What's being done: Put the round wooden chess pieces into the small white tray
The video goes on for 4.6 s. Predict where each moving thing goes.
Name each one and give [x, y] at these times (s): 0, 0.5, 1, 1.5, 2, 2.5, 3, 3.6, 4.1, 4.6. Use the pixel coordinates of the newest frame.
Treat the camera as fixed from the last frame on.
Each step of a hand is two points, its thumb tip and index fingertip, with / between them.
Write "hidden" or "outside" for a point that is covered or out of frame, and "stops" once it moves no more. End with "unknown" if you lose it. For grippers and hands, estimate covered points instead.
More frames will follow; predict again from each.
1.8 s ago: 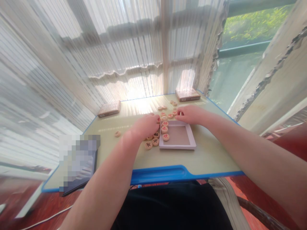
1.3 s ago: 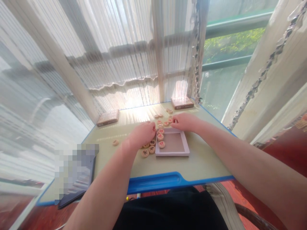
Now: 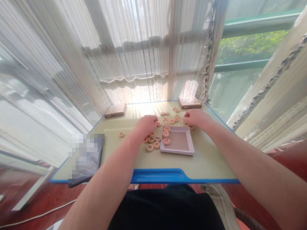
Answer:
left hand: [155, 121]/[157, 123] [158, 122]/[158, 125] [159, 121]/[161, 121] [160, 122]/[162, 120] [157, 125]/[163, 123] [150, 124]/[148, 124] [151, 126]/[151, 125] [147, 129]/[148, 120] [142, 136]/[144, 125] [139, 133]/[137, 125]
right hand: [185, 120]/[186, 120] [183, 120]/[186, 122] [181, 121]/[184, 122] [182, 122]/[183, 122] [182, 122]/[182, 121] [180, 120]/[181, 120] [177, 126]/[177, 126] [178, 120]/[177, 121] [178, 120]/[179, 121] [189, 116]/[190, 114]

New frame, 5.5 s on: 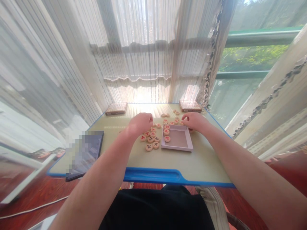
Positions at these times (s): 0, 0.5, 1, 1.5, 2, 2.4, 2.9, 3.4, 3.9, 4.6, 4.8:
small white tray: [177, 138] [177, 138] [180, 139] [176, 138] [173, 137] [172, 137] stops
left hand: [149, 123]/[151, 122] [164, 125]/[167, 123] [164, 127]/[165, 126] [160, 126]/[162, 125] stops
right hand: [183, 122]/[183, 122] [187, 124]/[186, 124] [191, 121]/[187, 121] [184, 121]/[184, 118] [172, 142]/[172, 141] [175, 140]/[173, 140] [175, 140]/[174, 140] [174, 140]/[174, 139] [170, 139]/[171, 136] [171, 129]/[169, 128] [171, 132]/[169, 130]

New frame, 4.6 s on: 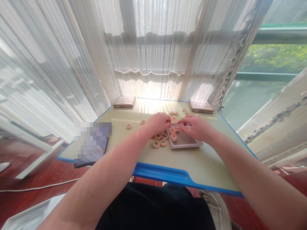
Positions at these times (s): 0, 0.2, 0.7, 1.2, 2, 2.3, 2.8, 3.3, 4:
right hand: [180, 128]/[178, 127] [179, 131]/[177, 129] [180, 133]/[181, 130] [177, 131]/[179, 130] [177, 130]/[177, 130] [176, 130]/[178, 131] [176, 129]/[178, 133] [174, 130]/[173, 131] [175, 133]/[172, 134]

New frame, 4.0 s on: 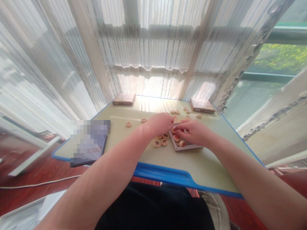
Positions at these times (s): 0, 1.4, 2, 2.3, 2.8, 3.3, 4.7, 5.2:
left hand: [171, 124]/[171, 125] [172, 127]/[171, 127] [173, 127]/[171, 126] [173, 128]/[171, 127] [175, 129]/[170, 130] [173, 124]/[172, 125] [167, 122]/[170, 123] [167, 122]/[170, 124]

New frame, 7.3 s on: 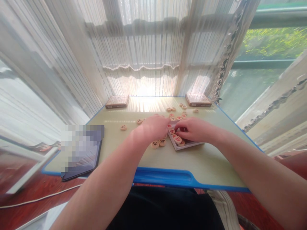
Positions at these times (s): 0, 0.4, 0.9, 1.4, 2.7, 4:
right hand: [178, 133]/[176, 134] [179, 135]/[178, 136] [177, 135]/[177, 136] [178, 129]/[175, 129] [178, 131]/[173, 134] [175, 126]/[174, 122]

